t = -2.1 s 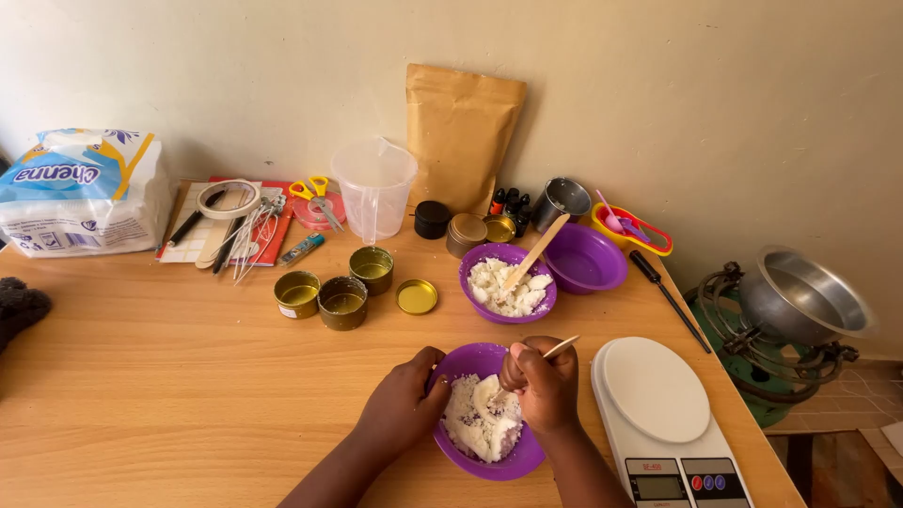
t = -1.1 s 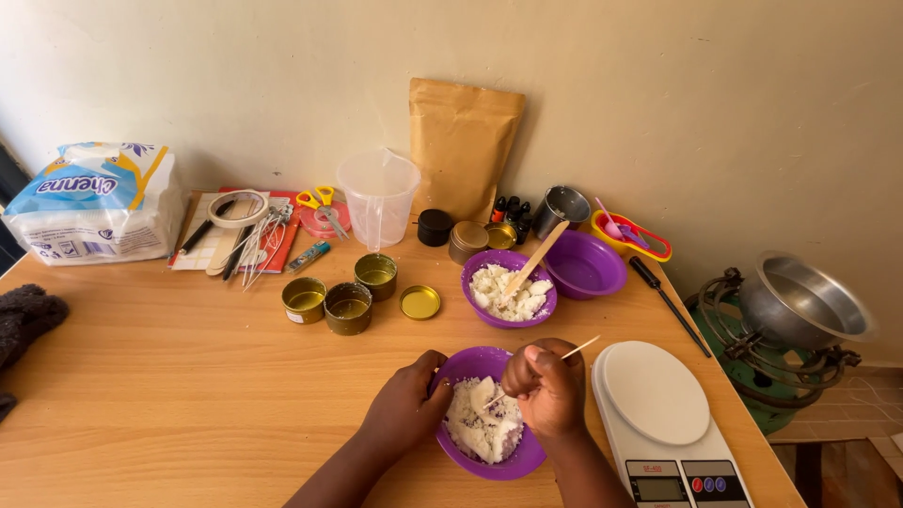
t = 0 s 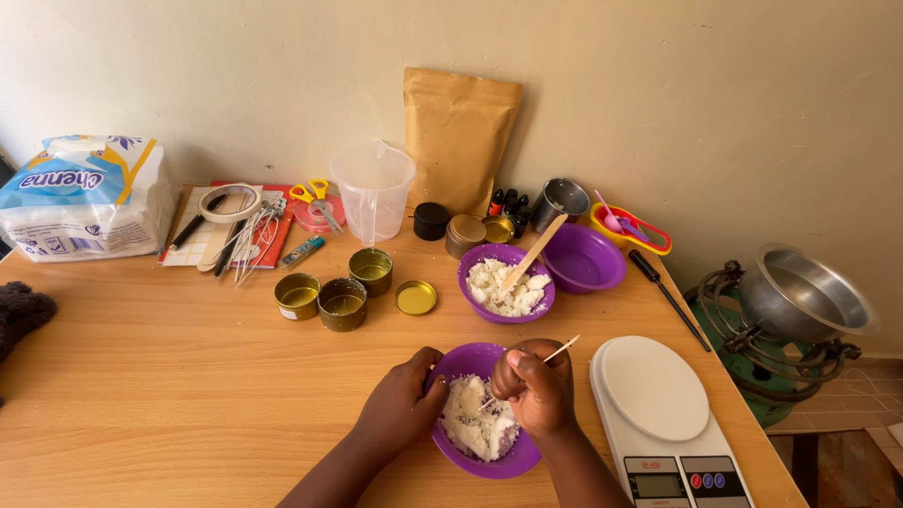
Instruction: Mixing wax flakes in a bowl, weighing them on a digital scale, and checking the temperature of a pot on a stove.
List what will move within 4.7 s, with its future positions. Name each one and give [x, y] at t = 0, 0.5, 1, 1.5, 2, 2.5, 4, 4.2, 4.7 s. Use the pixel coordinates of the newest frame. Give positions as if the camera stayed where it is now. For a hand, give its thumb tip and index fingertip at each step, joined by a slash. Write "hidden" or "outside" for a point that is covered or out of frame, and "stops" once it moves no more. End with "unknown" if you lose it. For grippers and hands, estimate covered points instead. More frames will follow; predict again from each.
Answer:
right hand: [513, 358]/[532, 386] [491, 365]/[515, 393] [520, 354]/[535, 385] [504, 361]/[527, 387] [490, 363]/[522, 385] [525, 359]/[533, 392] [518, 363]/[534, 391] [508, 366]/[524, 395] [516, 366]/[535, 391]

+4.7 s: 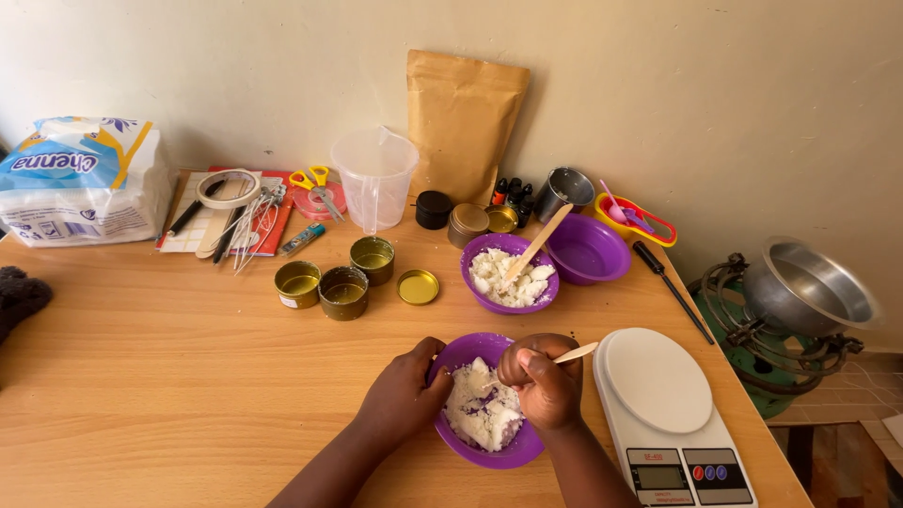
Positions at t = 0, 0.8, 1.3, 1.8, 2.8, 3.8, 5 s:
wooden stirring stick: [540, 364] [537, 364] [552, 353] [543, 363] [569, 359] [534, 360] [525, 374]
right hand: [522, 357]/[540, 382] [516, 352]/[536, 379] [551, 328]/[555, 367] [519, 353]/[544, 381] [571, 347]/[581, 370] [509, 351]/[540, 370] [500, 380]/[526, 390]

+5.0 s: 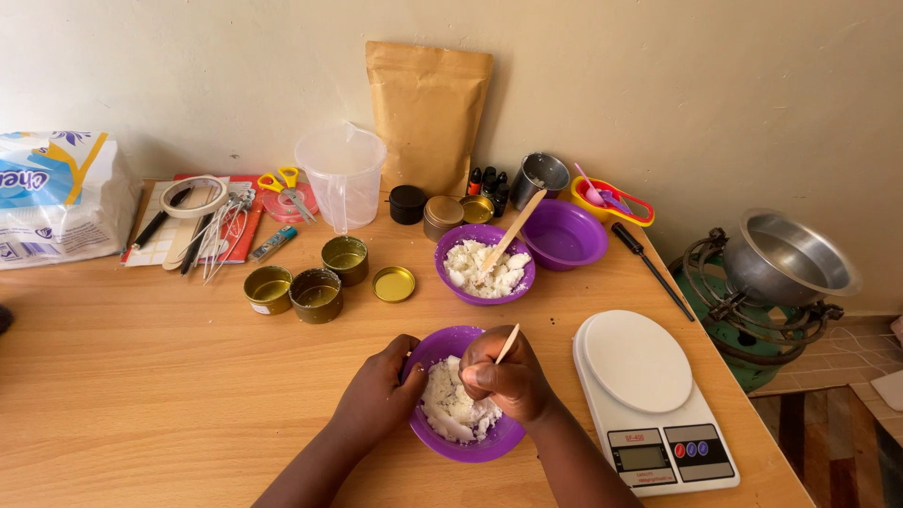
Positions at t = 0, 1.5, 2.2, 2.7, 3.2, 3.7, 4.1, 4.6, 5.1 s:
wooden stirring stick: [494, 367] [513, 372] [519, 354] [521, 356] [496, 377] [534, 350] [522, 348] [491, 347] [491, 357]
right hand: [467, 376]/[496, 383] [489, 390]/[515, 392] [507, 346]/[524, 370] [498, 351]/[519, 374] [468, 388]/[499, 393] [528, 335]/[534, 367] [505, 344]/[520, 369] [490, 311]/[489, 349] [481, 350]/[493, 377]

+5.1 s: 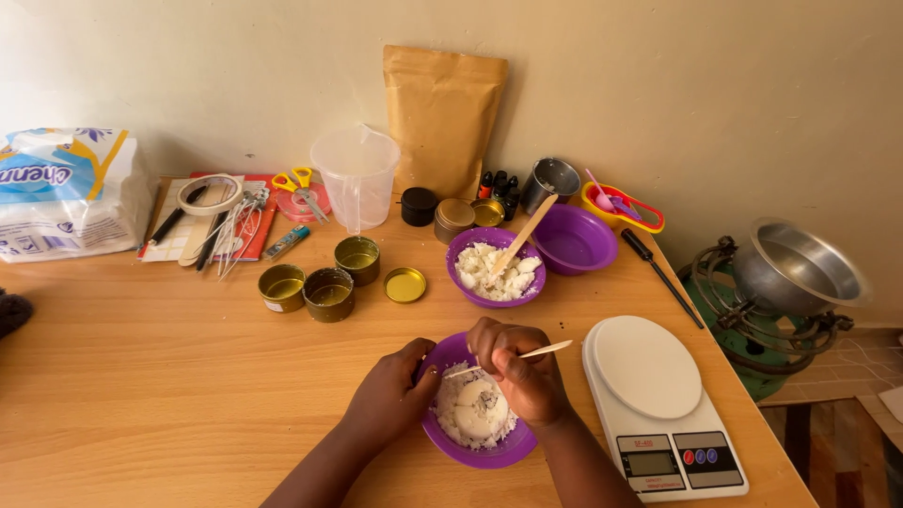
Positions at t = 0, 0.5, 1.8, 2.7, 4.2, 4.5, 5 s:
wooden stirring stick: [506, 360] [512, 341] [516, 346] [485, 354] [515, 352] [535, 344] [498, 352]
right hand: [497, 352]/[507, 379] [516, 309]/[510, 344] [541, 314]/[514, 336] [467, 338]/[494, 365] [525, 317]/[515, 345] [561, 310]/[541, 338] [492, 325]/[493, 350]

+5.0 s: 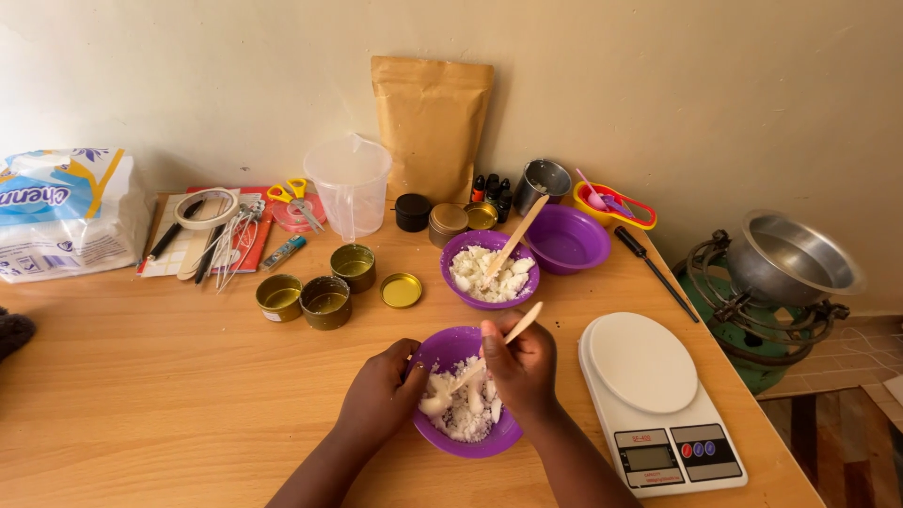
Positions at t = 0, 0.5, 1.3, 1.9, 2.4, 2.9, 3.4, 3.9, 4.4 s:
purple bowl of wax flakes: [468, 392] [471, 396] [471, 396] [475, 394] [474, 392] [482, 390] [534, 398] [516, 362] [523, 390]
wooden stirring stick: [492, 351] [499, 338] [497, 335] [502, 332] [502, 327] [514, 332] [579, 331] [569, 305] [576, 312]
left hand: [421, 365]/[424, 366] [422, 368]/[425, 368] [423, 363]/[419, 373] [425, 363]/[421, 373] [425, 361]/[422, 369] [429, 359]/[439, 353] [484, 354]/[486, 363] [469, 373]/[466, 365] [466, 351]/[468, 363]
right hand: [485, 325]/[488, 350] [487, 301]/[514, 347] [500, 304]/[494, 327] [499, 306]/[494, 330] [496, 310]/[497, 334] [506, 326]/[499, 328] [552, 329]/[540, 324] [540, 351]/[529, 339] [551, 335]/[544, 319]

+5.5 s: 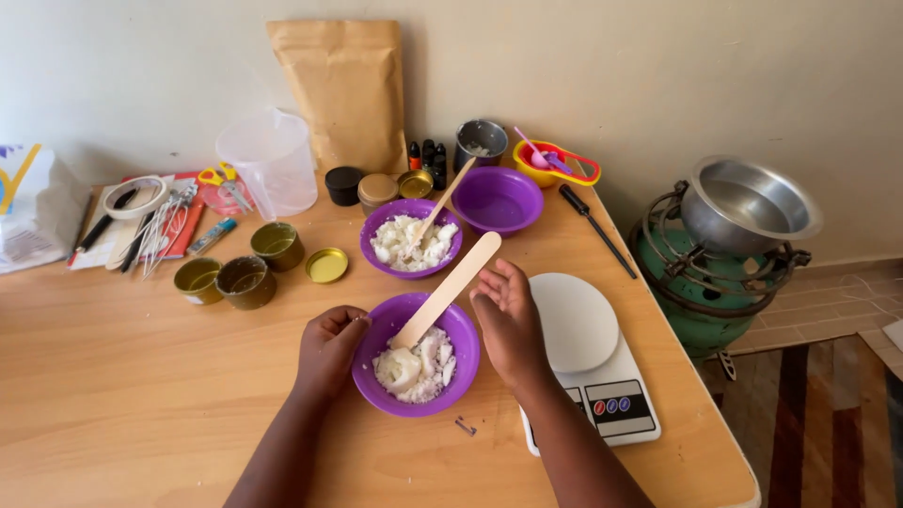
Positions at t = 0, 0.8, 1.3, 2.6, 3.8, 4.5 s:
purple bowl of wax flakes: [415, 354] [395, 337] stops
white digital kitchen scale: [580, 360] [531, 393] [522, 395] [507, 373] stops
teal lighter: [212, 237] [212, 237] [212, 237] [212, 237] [239, 232] [304, 177]
left hand: [368, 324]/[372, 325] [320, 304]/[314, 292] [494, 349]/[502, 333] [363, 291]/[369, 304] [224, 237]/[226, 237] [315, 203]/[298, 192]
right hand: [474, 298]/[500, 264] [513, 348]/[543, 309] [554, 338]/[552, 315] [424, 332]/[420, 323] [214, 231]/[215, 231] [351, 198]/[348, 189]

